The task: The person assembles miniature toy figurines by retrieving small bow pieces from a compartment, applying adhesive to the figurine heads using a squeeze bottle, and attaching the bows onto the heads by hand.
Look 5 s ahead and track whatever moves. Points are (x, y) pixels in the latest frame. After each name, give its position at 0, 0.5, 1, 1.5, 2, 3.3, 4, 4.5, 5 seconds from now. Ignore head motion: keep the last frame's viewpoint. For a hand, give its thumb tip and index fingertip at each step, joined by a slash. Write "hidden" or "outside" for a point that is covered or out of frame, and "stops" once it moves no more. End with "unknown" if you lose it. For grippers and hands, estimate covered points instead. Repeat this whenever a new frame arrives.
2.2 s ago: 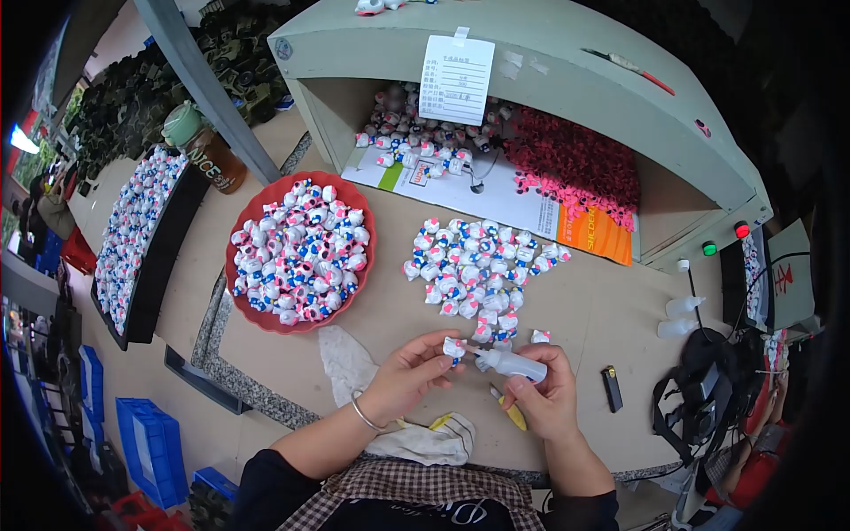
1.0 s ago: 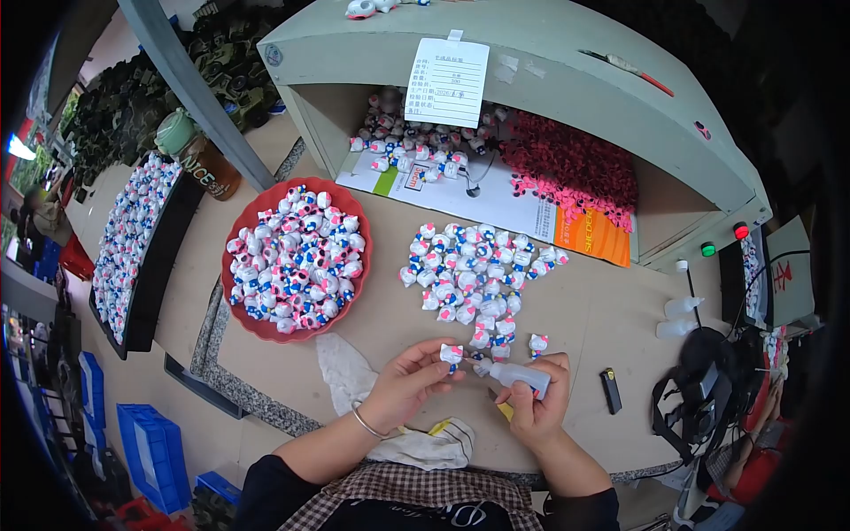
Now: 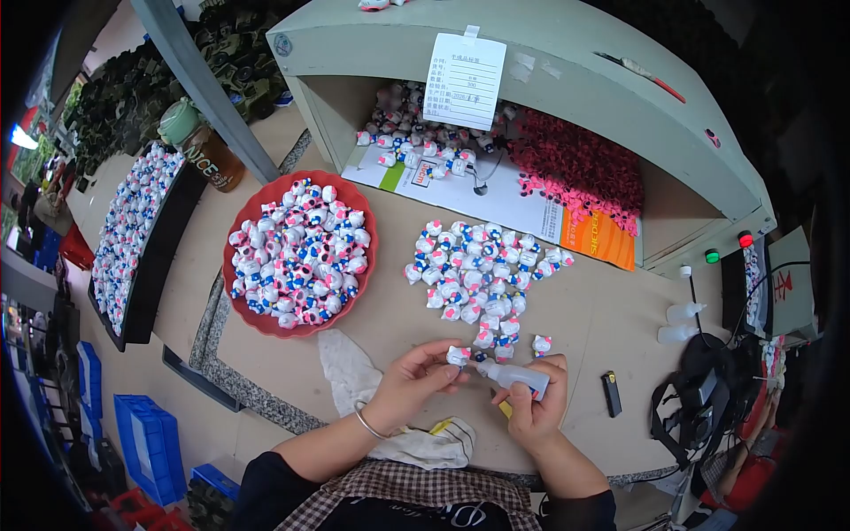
translucent glue squeeze bottle: (518, 380) (516, 385) (568, 341) (530, 190) (593, 259) (501, 368) (515, 356) (551, 343) (483, 352)
white cat figurine: (458, 356) (454, 353) (455, 356) (453, 351) (455, 354) (464, 367) (330, 284) hidden hidden
white cat figurine: (413, 272) (413, 272) (413, 272) (413, 272) (413, 272) (413, 272) (413, 272) (426, 308) (442, 350)
left hand: (452, 372)/(457, 344) (451, 371)/(453, 341) (452, 373)/(456, 343) (447, 368)/(452, 338) (446, 368)/(455, 336) (456, 379)/(466, 354) (328, 297)/(341, 277) (412, 295)/(414, 278) (440, 368)/(444, 333)
right hand: (514, 383)/(525, 370) (508, 389)/(523, 374) (560, 346)/(571, 333) (536, 201)/(533, 181) (568, 259)/(573, 258) (472, 379)/(477, 362) (498, 367)/(506, 341) (541, 349)/(542, 324) (460, 367)/(466, 328)

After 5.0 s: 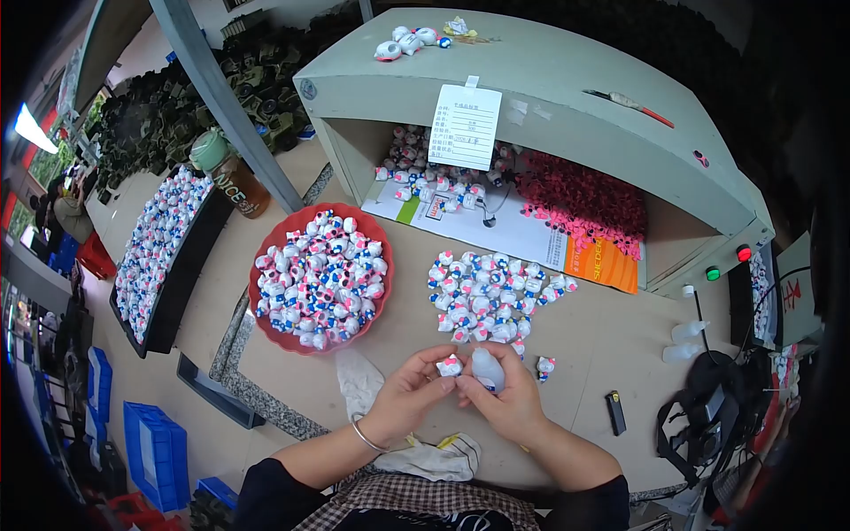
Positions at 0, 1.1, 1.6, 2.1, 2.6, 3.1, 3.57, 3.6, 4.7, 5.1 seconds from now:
translucent glue squeeze bottle: (486, 368) (522, 390) (520, 391) (523, 391) (521, 391) (515, 392) (515, 396) (516, 395) (551, 226) (558, 369)
right hand: (465, 380)/(471, 347) (523, 396)/(534, 382) (518, 396)/(528, 382) (519, 395)/(531, 384) (518, 396)/(528, 386) (513, 397)/(524, 383) (510, 401)/(523, 389) (511, 401)/(524, 389) (553, 235)/(557, 223) (529, 361)/(535, 351)

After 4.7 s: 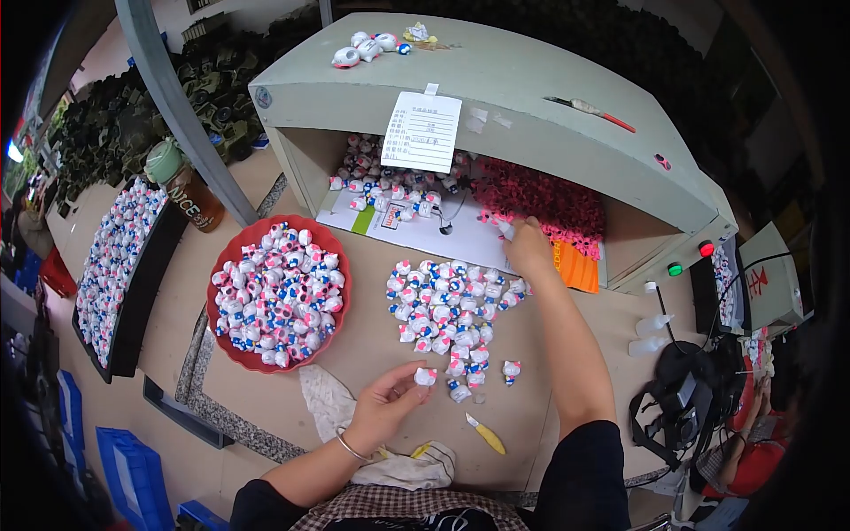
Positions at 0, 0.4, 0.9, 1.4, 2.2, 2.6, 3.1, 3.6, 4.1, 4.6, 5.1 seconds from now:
translucent glue squeeze bottle: (509, 231) (526, 373) (450, 433) (478, 403) (477, 397) (527, 382) (538, 367) (534, 398) (496, 401) stops
white cat figurine: (425, 377) (431, 380) (436, 388) (441, 393) (428, 385) hidden hidden hidden hidden hidden hidden
white cat figurine: (458, 390) (458, 390) (458, 390) (458, 390) (458, 390) (458, 390) (448, 395) (435, 382) (430, 380) stops
white cat figurine: (511, 370) (511, 370) (511, 370) (511, 370) (511, 370) (511, 370) (511, 370) (491, 370) stops
small pink bow piece: hidden (485, 362) (439, 396) (443, 401) (435, 388) hidden hidden hidden hidden hidden hidden
left hand: (422, 392)/(424, 365) (427, 397)/(429, 368) (431, 403)/(438, 379) (432, 404)/(441, 382) (418, 396)/(428, 372) (423, 392)/(425, 369) (448, 403)/(454, 388) (426, 395)/(436, 370) stops
right hand: (511, 240)/(515, 227) (495, 367)/(501, 357) (453, 412)/(446, 400) (452, 407)/(452, 391) (450, 403)/(453, 381) (517, 388)/(523, 363) (527, 371)/(534, 353) (538, 406)/(537, 388) (492, 408)/(501, 391) stops

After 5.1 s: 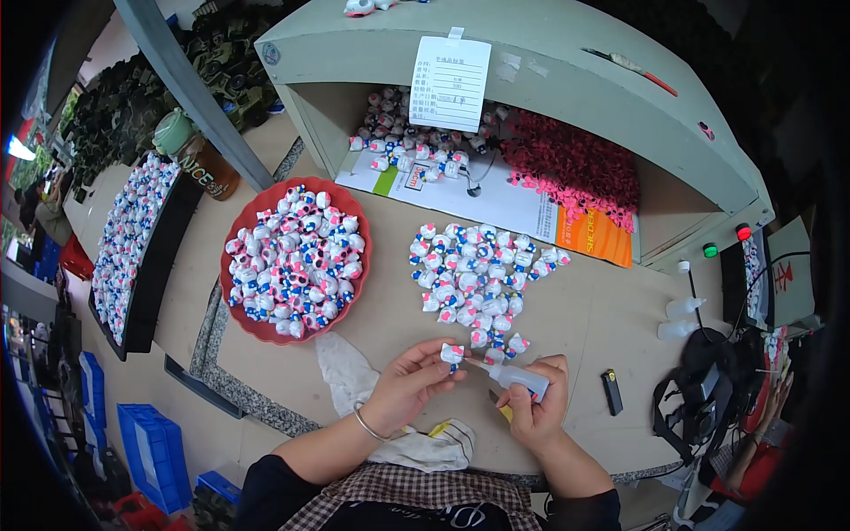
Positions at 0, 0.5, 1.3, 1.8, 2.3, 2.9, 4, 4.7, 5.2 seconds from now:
translucent glue squeeze bottle: (519, 380) (518, 381) (510, 383) (516, 381) (596, 311) (585, 256) (533, 388) (509, 380) (503, 383)
white cat figurine: (451, 354) (449, 354) (453, 358) (448, 354) (453, 360) (453, 357) (464, 366) (466, 372) (465, 373)
small pink bow piece: hidden hidden hidden hidden hidden hidden (498, 375) (469, 378) (469, 379)
right hand: (516, 385)/(526, 371) (511, 387)/(523, 373) (501, 387)/(516, 372) (510, 387)/(522, 372) (574, 308)/(579, 300) (588, 257)/(591, 251) (499, 382)/(500, 378) (475, 380)/(482, 372) (471, 387)/(474, 370)

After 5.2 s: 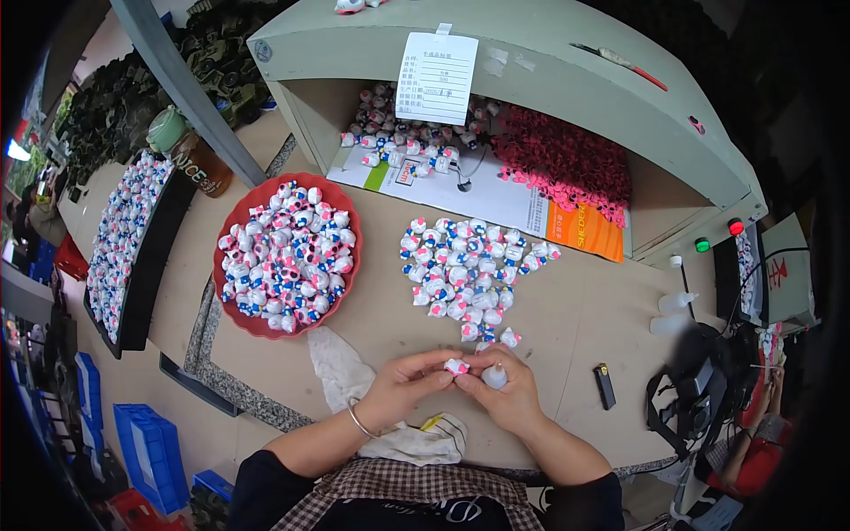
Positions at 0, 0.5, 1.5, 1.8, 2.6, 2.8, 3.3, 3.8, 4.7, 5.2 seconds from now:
translucent glue squeeze bottle: (494, 376) (531, 371) (526, 340) (519, 375) (510, 376) (507, 374) (512, 374) (511, 375) (502, 379) (546, 345)
white cat figurine: (456, 366) (341, 291) hidden hidden hidden hidden hidden hidden hidden hidden
white cat figurine: (469, 332) (469, 332) (437, 352) stops
white cat figurine: (485, 350) (485, 350) (456, 365) stops
left hand: (446, 378)/(459, 356) (338, 306)/(351, 284) (436, 362)/(441, 335) (435, 363)/(442, 334) (432, 364)/(439, 336) (433, 364)/(440, 336) (432, 364)/(437, 337) (436, 366)/(439, 337) stops
right hand: (461, 380)/(465, 364) (502, 368)/(510, 343) (522, 350)/(524, 332) (528, 382)/(531, 362) (504, 383)/(515, 367) (502, 381)/(511, 366) (506, 379)/(517, 366) (505, 380)/(515, 367) (494, 385)/(508, 371) (538, 355)/(548, 341)

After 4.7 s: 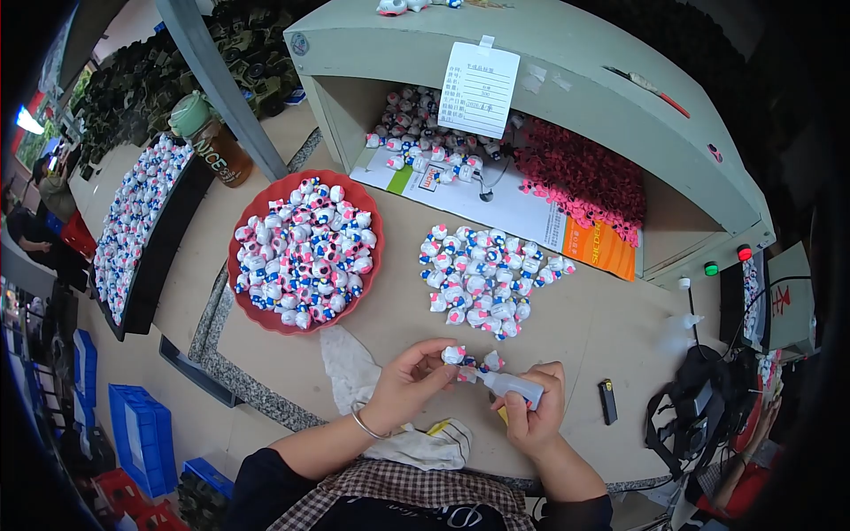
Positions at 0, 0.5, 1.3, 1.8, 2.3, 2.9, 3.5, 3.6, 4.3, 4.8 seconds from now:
translucent glue squeeze bottle: (514, 388) (559, 357) (587, 244) (593, 278) (551, 368) (531, 386) (509, 385) (511, 381) (503, 382) (518, 382)
white cat figurine: (453, 354) (454, 358) (455, 357) (456, 359) (477, 379) (467, 366) (470, 371) (470, 373) (467, 373) (420, 325)
small pink bow piece: hidden hidden hidden hidden (504, 367) (487, 377) (468, 379) (468, 380) (471, 377) (422, 333)
left hand: (452, 373)/(454, 344) (452, 376)/(455, 346) (450, 372)/(455, 345) (450, 374)/(455, 347) (468, 396)/(480, 365) (462, 383)/(468, 354) (460, 389)/(470, 362) (459, 388)/(471, 362) (459, 386)/(475, 365) (410, 338)/(420, 309)
right hand: (506, 393)/(520, 380) (551, 366)/(561, 353) (587, 248)/(589, 240) (604, 277)/(603, 269) (519, 370)/(522, 360) (498, 382)/(502, 378) (478, 385)/(486, 379) (478, 382)/(485, 373) (475, 385)/(481, 375) (490, 380)/(496, 355)

